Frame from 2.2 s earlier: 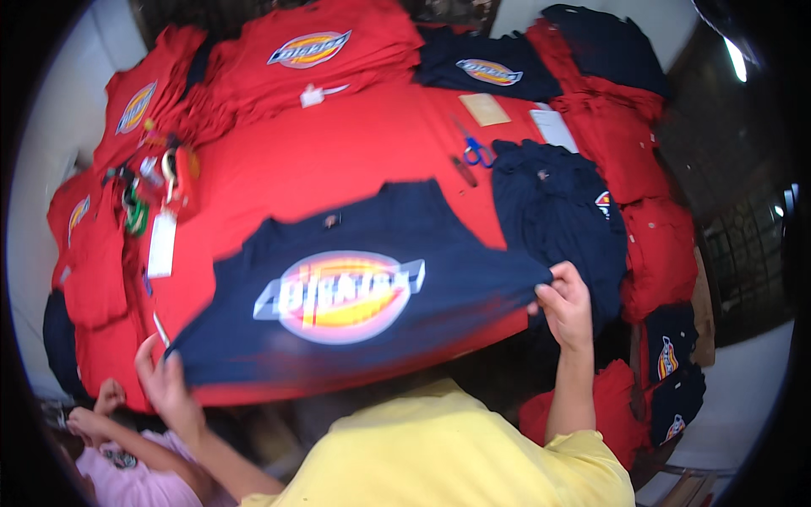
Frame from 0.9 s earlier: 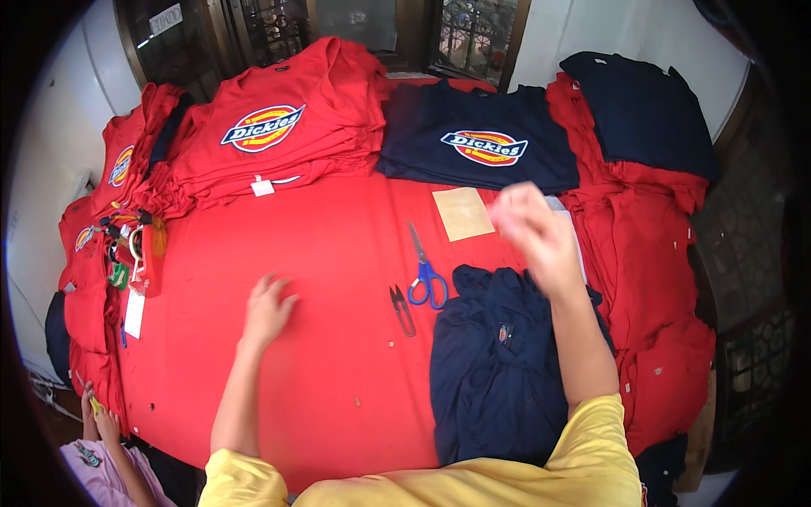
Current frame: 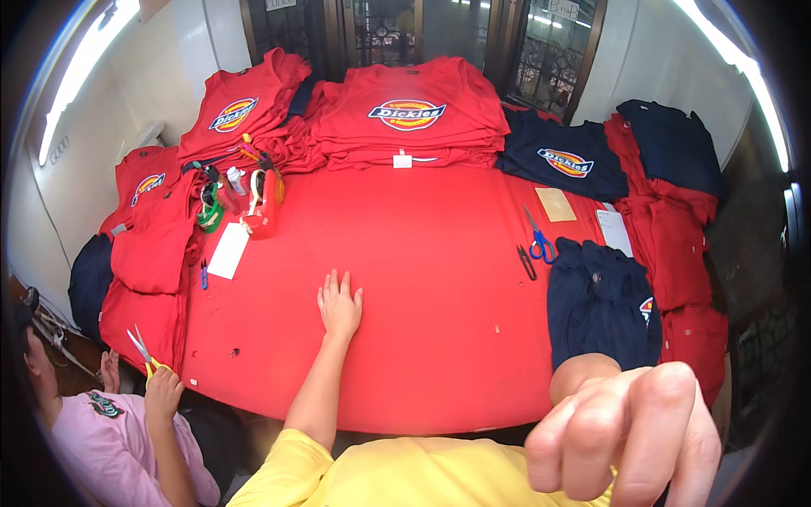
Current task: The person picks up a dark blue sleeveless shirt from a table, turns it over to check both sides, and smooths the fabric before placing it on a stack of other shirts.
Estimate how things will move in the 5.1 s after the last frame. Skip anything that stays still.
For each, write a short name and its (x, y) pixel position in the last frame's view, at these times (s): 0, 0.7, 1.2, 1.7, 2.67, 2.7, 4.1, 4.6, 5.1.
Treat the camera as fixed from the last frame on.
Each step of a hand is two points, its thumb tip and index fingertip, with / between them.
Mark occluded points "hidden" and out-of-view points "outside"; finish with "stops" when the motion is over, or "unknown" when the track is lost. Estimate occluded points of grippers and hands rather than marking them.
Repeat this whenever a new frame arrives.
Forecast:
left hand: (357, 291)/(343, 275) (266, 276)/(261, 266) (251, 274)/(238, 264) (249, 275)/(239, 267) (225, 262)/(222, 250) (223, 262)/(221, 250) (260, 436)/(288, 466) outside outside

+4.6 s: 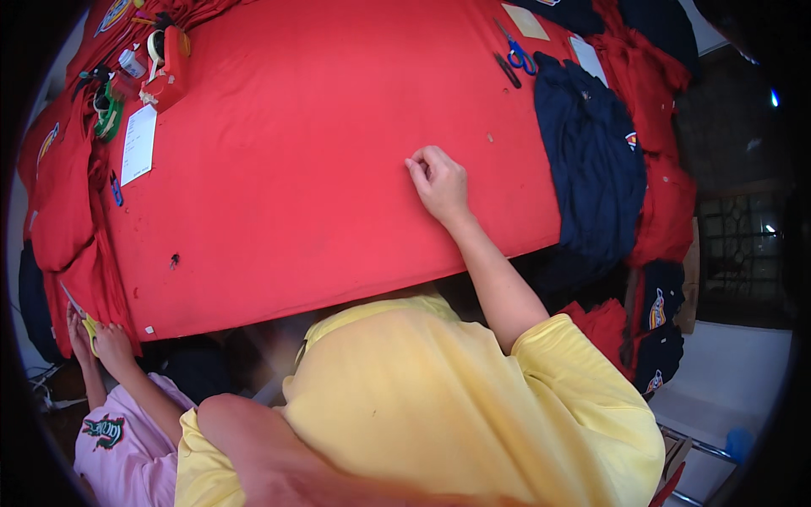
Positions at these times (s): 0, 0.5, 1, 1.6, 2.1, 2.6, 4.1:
navy sleeveless Dickies shirt: (588, 150) (588, 150) (588, 150) (588, 150) (591, 156) (602, 149) (414, 291)
left hand: outside outside outside (365, 240)/(372, 201) (352, 219)/(351, 188) (356, 199)/(364, 179) (249, 363)/(243, 349)
right hand: (412, 162)/(421, 165) (419, 158)/(427, 162) (418, 161)/(426, 164) (441, 148)/(441, 147) (606, 138)/(608, 144) (583, 121)/(582, 126) (550, 174)/(513, 178)

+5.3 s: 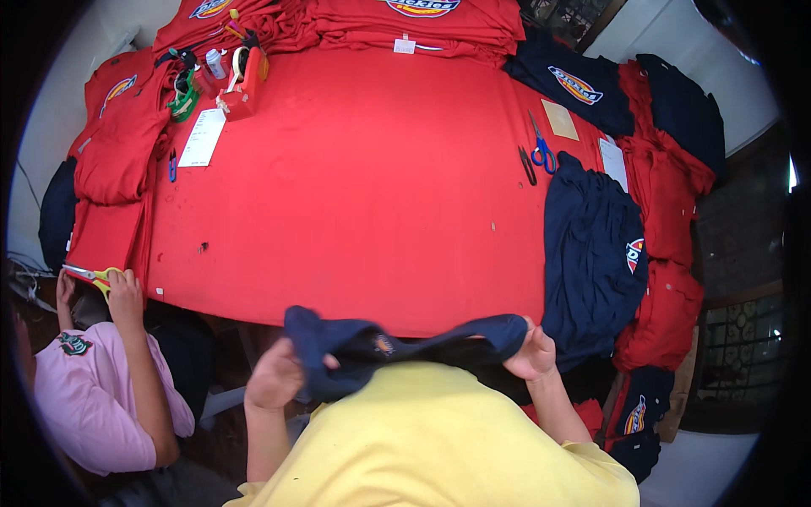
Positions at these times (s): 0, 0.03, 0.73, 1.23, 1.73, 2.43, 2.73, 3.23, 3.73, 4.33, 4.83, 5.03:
navy sleeveless Dickies shirt: (399, 352) (399, 352) (404, 329) (395, 255) (389, 243) (387, 243) (389, 244) (388, 239) (383, 248) (387, 240) stops
left hand: (266, 379)/(302, 346) (272, 382)/(307, 350) (198, 356)/(212, 312) (321, 155)/(340, 164) (323, 135)/(335, 138) (322, 118)/(343, 122) (324, 126)/(341, 133) (335, 139)/(358, 149) (390, 296)/(419, 236) (382, 246)/(403, 225) (371, 225)/(387, 214) (393, 237)/(399, 225)
right hand: (524, 330)/(502, 342) (510, 332)/(489, 351) (620, 301)/(603, 275) (497, 166)/(475, 170) (495, 146)/(486, 141) (490, 139)/(474, 139) (485, 139)/(469, 142) (475, 158)/(460, 163) (420, 288)/(396, 236) (426, 243)/(415, 213) (431, 187)/(421, 185) (417, 191)/(408, 189)

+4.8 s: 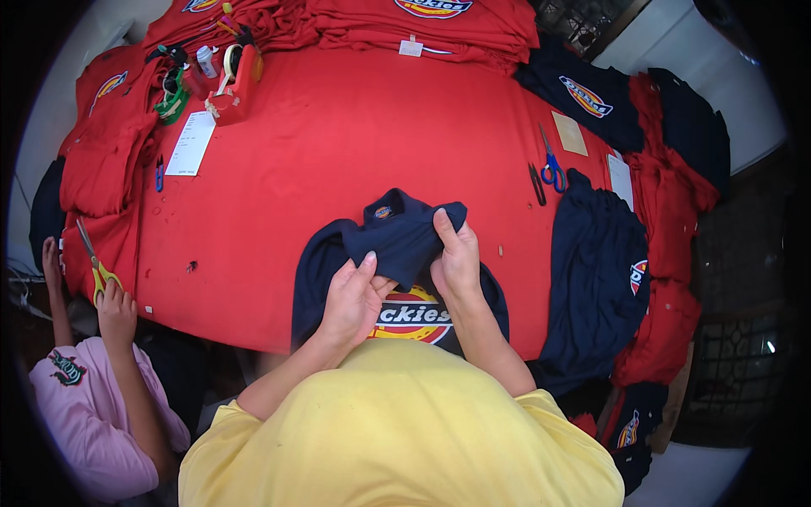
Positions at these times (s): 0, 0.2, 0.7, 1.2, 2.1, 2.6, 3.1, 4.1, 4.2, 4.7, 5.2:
navy sleeveless Dickies shirt: (403, 279) (401, 281) (405, 286) (400, 288) (395, 288) (403, 204) (388, 227) (385, 248) (389, 247) (388, 260) (401, 158)
left hand: (374, 255)/(391, 241) (398, 267)/(404, 253) (398, 297)/(405, 276) (372, 269)/(377, 278) (257, 260)/(271, 241) (262, 24)/(296, 26) (284, 182)/(279, 177) (318, 224)/(322, 206) (325, 231)/(325, 213) (223, 194)/(228, 181) (303, 236)/(299, 194)
right hand: (441, 212)/(429, 209) (426, 218)/(415, 214) (479, 186)/(465, 195) (404, 233)/(398, 233) (502, 252)/(494, 247) (583, 66)/(551, 54) (490, 209)/(499, 213) (489, 216)/(478, 204) (453, 232)/(446, 220) (567, 209)/(564, 204) (517, 232)/(515, 210)

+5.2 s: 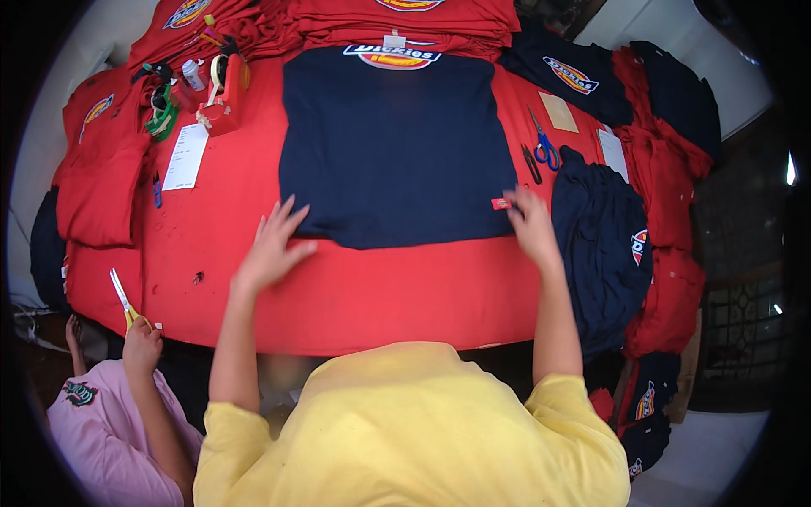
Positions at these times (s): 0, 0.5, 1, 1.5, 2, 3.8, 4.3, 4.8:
navy sleeveless Dickies shirt: (395, 150) (395, 149) (397, 163) (397, 171) (394, 183) (386, 188) (442, 20) outside
left hand: (306, 235)/(298, 194) (285, 232)/(279, 230) (277, 251)/(278, 241) (250, 283)/(255, 259) (353, 293)/(341, 253) (392, 225)/(383, 223) unknown
right hand: (516, 211)/(512, 190) (511, 224)/(516, 208) (539, 234)/(537, 209) (545, 247)/(543, 214) (542, 230)/(537, 213) (489, 237)/(490, 229) unknown

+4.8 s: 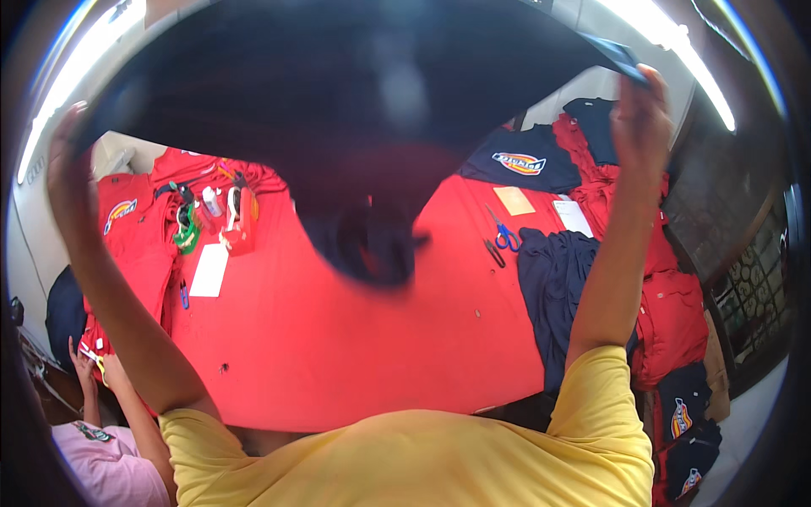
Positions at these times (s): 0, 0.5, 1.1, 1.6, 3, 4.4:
navy sleeveless Dickies shirt: (367, 108) (377, 303) (379, 305) (387, 326) (368, 319) (394, 302)
left hand: (86, 145)/(92, 123) (262, 387)/(267, 376) (357, 347)/(358, 327) (376, 337)/(375, 318) (291, 397)/(277, 394) (358, 338)/(353, 313)
right hand: (630, 89)/(630, 76) (530, 340)/(524, 335) (451, 323)/(445, 307) (416, 336)/(411, 315) (325, 241)/(310, 236) (451, 324)/(446, 306)

